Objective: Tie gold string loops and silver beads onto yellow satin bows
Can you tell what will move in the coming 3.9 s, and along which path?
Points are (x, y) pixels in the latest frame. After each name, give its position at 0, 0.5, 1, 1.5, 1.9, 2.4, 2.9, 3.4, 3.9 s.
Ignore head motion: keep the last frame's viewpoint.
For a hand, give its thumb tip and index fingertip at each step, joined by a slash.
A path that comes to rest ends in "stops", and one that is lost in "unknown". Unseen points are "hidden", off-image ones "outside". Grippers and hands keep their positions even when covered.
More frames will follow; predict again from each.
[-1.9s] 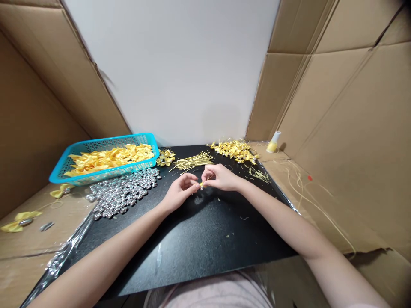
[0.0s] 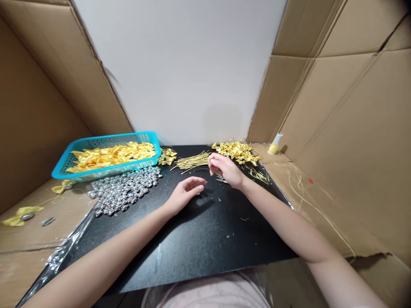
yellow satin bow with silver bead and tie: (203, 193) (205, 206) (209, 204) (215, 212) (218, 214) stops
piece of gold string: hidden hidden (203, 169) (203, 169) (203, 169) (203, 169) (201, 169) (203, 195) (215, 203)
left hand: (204, 187)/(204, 183) (213, 201)/(218, 206) (210, 202)/(214, 210) (215, 211)/(216, 208) (214, 211)/(220, 207) (214, 223)/(225, 215) (201, 185)/(199, 173) (198, 201)/(194, 209) (204, 213)/(208, 218)
right hand: (210, 160)/(211, 166) (206, 158)/(204, 163) (212, 155)/(214, 157) (205, 178)/(205, 178) (205, 179)/(204, 180) (215, 170)/(215, 167) (210, 167)/(210, 167) (217, 193)/(216, 198) (229, 195)/(233, 202)

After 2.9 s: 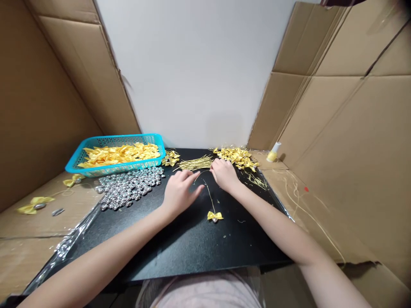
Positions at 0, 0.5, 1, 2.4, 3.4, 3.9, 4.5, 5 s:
piece of gold string: (203, 171) (203, 195) (215, 203) (197, 186) (210, 190) stops
pink thread snips: (233, 185) (233, 185) (233, 185) (227, 179) hidden hidden hidden (229, 180)
left hand: (202, 186)/(201, 175) (199, 199)/(195, 207) (205, 209)/(208, 215) (202, 184)/(204, 187) (206, 191)/(206, 196) (208, 194)/(208, 198) (208, 193)/(208, 197) (190, 173)/(191, 175)
right hand: (211, 170)/(211, 170) (217, 194)/(216, 199) (228, 197)/(232, 204) (229, 180)/(231, 182) (218, 192)/(212, 199) (215, 190)/(214, 202) (216, 187)/(217, 200) (223, 179)/(227, 187)

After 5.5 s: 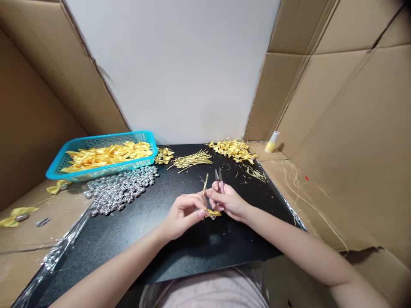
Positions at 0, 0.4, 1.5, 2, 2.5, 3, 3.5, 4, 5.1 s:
piece of gold string: (205, 187) (211, 190) (205, 193) (203, 195) (199, 190) (202, 183) (206, 190) (205, 188) (205, 183)
pink thread snips: (220, 182) (222, 186) (210, 191) (223, 176) (227, 174) (235, 177) stops
left hand: (209, 213)/(205, 221) (201, 188)/(205, 186) (207, 194)/(203, 202) (207, 193)/(203, 201) (203, 188)/(203, 190) (199, 175)/(206, 176) (201, 193)/(198, 199) (198, 189)/(195, 195) (198, 183)/(199, 189)
right hand: (206, 193)/(217, 191) (203, 199)/(220, 194) (210, 192)/(215, 200) (221, 177)/(222, 179) (225, 176)/(225, 174) (204, 196)/(201, 194) (209, 189)/(212, 190) (215, 192)/(217, 191) (210, 185)/(215, 186)

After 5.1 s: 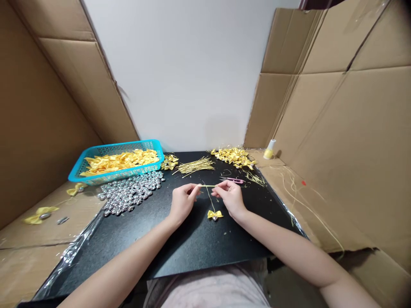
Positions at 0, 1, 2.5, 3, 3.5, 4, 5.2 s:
piece of gold string: (207, 186) (207, 190) (210, 194) (210, 196) (209, 196) (209, 200) (214, 192)
left hand: (201, 186)/(202, 192) (203, 184)/(201, 182) (210, 194)/(209, 199) (210, 195)/(210, 201) (208, 194)/(207, 201) (209, 197)/(207, 204) (213, 214)/(209, 215)
right hand: (212, 187)/(217, 188) (207, 190)/(210, 189) (209, 190)/(210, 188) (208, 192)/(210, 190) (211, 191)/(209, 189) (211, 195)/(208, 198) (217, 193)/(216, 197)

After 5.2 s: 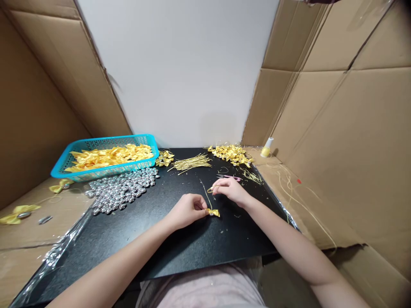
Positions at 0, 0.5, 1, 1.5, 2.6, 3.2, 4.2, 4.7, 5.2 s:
yellow satin bow with silver bead and tie: (213, 212) (208, 198) (206, 197) (205, 199) (210, 211) (210, 222) (197, 184) (192, 177) (195, 178)
piece of gold string: (211, 190) (209, 193) (208, 196) (206, 197) hidden hidden (192, 177) (185, 177) (183, 175)
left hand: (210, 213)/(205, 213) (208, 199)/(204, 196) (213, 200)/(207, 200) (211, 197)/(204, 207) (212, 210)/(206, 218) (212, 219)/(204, 226) (197, 185)/(195, 191) (193, 178)/(189, 185) (194, 180)/(190, 184)
right hand: (214, 192)/(213, 195) (211, 198)/(211, 201) (209, 197)/(214, 202) (208, 197)/(212, 203) (213, 206)/(208, 211) (216, 218)/(209, 221) (221, 177)/(220, 174) (214, 196)/(213, 195) (223, 172)/(223, 173)

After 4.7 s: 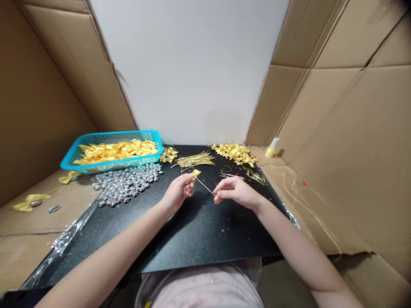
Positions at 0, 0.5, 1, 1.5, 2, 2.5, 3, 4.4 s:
yellow satin bow with silver bead and tie: (195, 175) (198, 176) (199, 177) (202, 181) (202, 182) (203, 178) (205, 181) (206, 184)
piece of gold string: (188, 174) (186, 172) (187, 176) (187, 182) (187, 184) (191, 178) stops
left hand: (195, 175)/(192, 182) (197, 177)/(192, 181) (197, 179)/(195, 182) (200, 182)/(197, 188) (199, 186)/(208, 183) (201, 180)/(198, 186) (205, 183)/(200, 189) (205, 187)/(200, 191)
right hand: (216, 194)/(215, 193) (226, 171)/(226, 171) (207, 192)/(209, 191) (207, 188)/(208, 189) (207, 184)/(210, 186) (218, 181)/(216, 182) (215, 190)/(211, 192) (216, 189)/(212, 192)

